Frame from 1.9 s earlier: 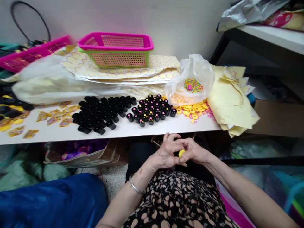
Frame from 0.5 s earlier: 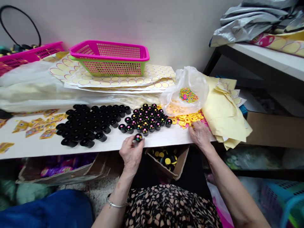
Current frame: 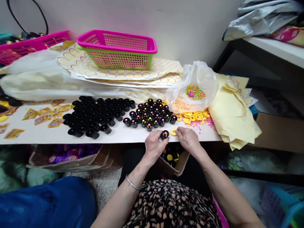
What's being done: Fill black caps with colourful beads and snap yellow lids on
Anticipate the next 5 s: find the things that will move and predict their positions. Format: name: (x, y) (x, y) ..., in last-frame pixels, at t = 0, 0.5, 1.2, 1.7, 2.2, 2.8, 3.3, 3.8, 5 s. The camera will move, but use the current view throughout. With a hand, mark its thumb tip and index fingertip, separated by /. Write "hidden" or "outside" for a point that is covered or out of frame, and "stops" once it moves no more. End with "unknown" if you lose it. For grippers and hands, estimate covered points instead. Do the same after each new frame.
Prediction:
black cap with beads: (164, 135) (162, 136) (165, 135) (167, 136) (165, 136) (164, 136) (166, 135) (168, 135) (178, 161)
yellow lid: (174, 132) (167, 132) (167, 133) (167, 134) (165, 133) (164, 135) (166, 134) (167, 134) (177, 156)
left hand: (167, 137)/(165, 134) (166, 137)/(165, 135) (164, 132)/(166, 132) (166, 129)/(168, 131) (165, 127)/(166, 132) (164, 127)/(165, 133) (165, 127)/(165, 130) (168, 127)/(169, 131) (181, 162)/(185, 156)
right hand: (177, 131)/(177, 134) (168, 135)/(168, 131) (165, 136)/(165, 134) (166, 127)/(165, 132) (165, 126)/(165, 132) (164, 130)/(164, 133) (169, 130)/(174, 129) (169, 128)/(168, 137) (181, 162)/(173, 148)

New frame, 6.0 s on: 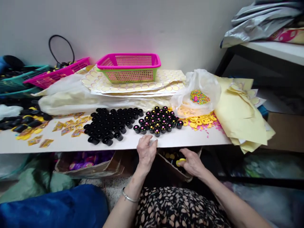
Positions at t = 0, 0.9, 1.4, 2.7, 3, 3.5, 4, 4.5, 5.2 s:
black cap with beads: (157, 132) (174, 135) (175, 135) (175, 137) (175, 136) (174, 138) (177, 137) (177, 136) (182, 145)
yellow lid: hidden hidden (196, 124) (190, 135) (185, 131) (175, 135) (178, 134) (177, 133) (182, 142)
left hand: (154, 141)/(153, 137) (175, 138)/(175, 134) (177, 138)/(176, 135) (179, 140)/(176, 138) (179, 140)/(177, 136) (174, 140)/(176, 141) (178, 129)/(175, 134) (178, 128)/(175, 133) (187, 148)/(182, 139)
right hand: (179, 162)/(177, 152) (194, 120)/(196, 117) (194, 122)/(197, 119) (188, 135)/(189, 136) (184, 134)/(185, 131) (176, 136)/(174, 135) (175, 138)/(177, 133) (177, 127)/(177, 132) (188, 140)/(188, 140)

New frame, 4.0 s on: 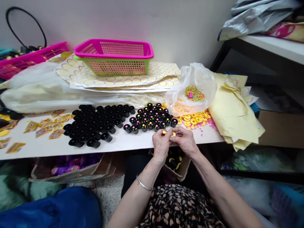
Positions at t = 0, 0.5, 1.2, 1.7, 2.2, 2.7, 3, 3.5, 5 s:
black cap with beads: (172, 137) (172, 134) (178, 145) (189, 164) (193, 172) (184, 168) (177, 161) hidden hidden
yellow lid: (173, 134) (172, 133) (177, 143) (187, 161) (192, 169) (183, 166) (178, 160) hidden hidden
black cap with beads: (156, 127) (156, 127) (156, 127) (156, 127) (156, 127) (156, 127) (156, 127) (156, 126) (161, 136)
left hand: (173, 129)/(170, 133) (174, 127)/(170, 132) (182, 149)/(177, 139) (190, 171)/(193, 156) (195, 180)/(199, 168) (190, 177)/(193, 167) (175, 150)/(169, 137) (160, 128)/(157, 129) (163, 139)/(162, 136)
right hand: (169, 138)/(172, 133) (172, 127)/(172, 132) (183, 141)/(184, 141) (191, 144)/(180, 152) (196, 179)/(182, 163) (183, 174)/(175, 162) (174, 165)/(173, 158) (201, 123)/(201, 120) (174, 136)/(174, 134)

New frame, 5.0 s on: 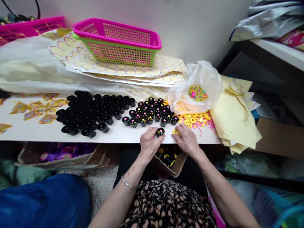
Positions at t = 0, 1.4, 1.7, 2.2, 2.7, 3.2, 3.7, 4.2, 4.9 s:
black cap with beads: (160, 132) (162, 134) (161, 136) (164, 138) (182, 160) (181, 162) (173, 162) hidden hidden
yellow lid: (176, 132) (162, 132) (162, 134) (164, 135) (182, 158) (181, 161) (173, 161) hidden hidden
left hand: (163, 135)/(162, 132) (163, 127)/(163, 129) (162, 126)/(162, 131) (171, 143)/(166, 134) (182, 159)/(184, 157) (184, 164)/(185, 164) (171, 161)/(177, 151) (167, 122)/(162, 126) (169, 131)/(166, 128)
right hand: (174, 134)/(174, 131) (163, 125)/(161, 128) (162, 125)/(163, 130) (174, 132)/(168, 135) (183, 171)/(175, 147) (182, 170)/(176, 152) (170, 163)/(167, 153) (176, 155)/(175, 155) (192, 119)/(194, 118)

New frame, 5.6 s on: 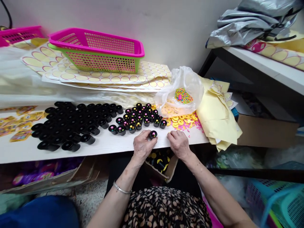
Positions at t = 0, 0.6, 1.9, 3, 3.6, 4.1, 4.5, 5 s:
black cap with beads: (153, 135) (153, 136) (153, 139) (154, 138) (160, 155) (176, 178) (180, 179) hidden
yellow lid: hidden (156, 134) (154, 137) (154, 136) (160, 151) (176, 176) (179, 177) hidden
left hand: (155, 137)/(154, 134) (155, 139)/(155, 137) (154, 130)/(157, 136) (153, 131)/(153, 138) (167, 159)/(164, 148) (181, 185)/(181, 176) (185, 185)/(186, 180) (135, 136)/(131, 132)
right hand: (170, 138)/(167, 137) (155, 137)/(156, 133) (154, 132)/(153, 133) (153, 130)/(155, 134) (172, 158)/(165, 145) (178, 186)/(169, 163) (177, 188)/(170, 166) (168, 165)/(166, 160)

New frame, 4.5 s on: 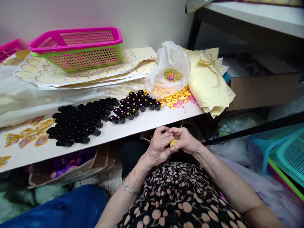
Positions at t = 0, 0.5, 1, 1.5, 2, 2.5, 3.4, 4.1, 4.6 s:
black cap with beads: (130, 115) (130, 115) (129, 113) (141, 121) (148, 121) (146, 122) (148, 122) (147, 123) (152, 131)
yellow lid: hidden hidden hidden hidden (159, 117) (147, 119) (147, 120) (147, 121) (151, 129)
left hand: (179, 148)/(180, 144) (131, 120)/(127, 118) (132, 114)/(128, 113) (144, 122)/(140, 117) (152, 123)/(148, 118) (149, 124)/(150, 121) (146, 116)/(149, 122) (153, 124)/(149, 117) (154, 137)/(155, 124)
right hand: (171, 151)/(165, 137) (168, 140)/(167, 137) (175, 102)/(172, 98) (177, 100)/(174, 101) (160, 117)/(160, 117) (146, 121)/(146, 118) (147, 113)/(146, 117) (146, 117)/(148, 119) (154, 117)/(151, 126)

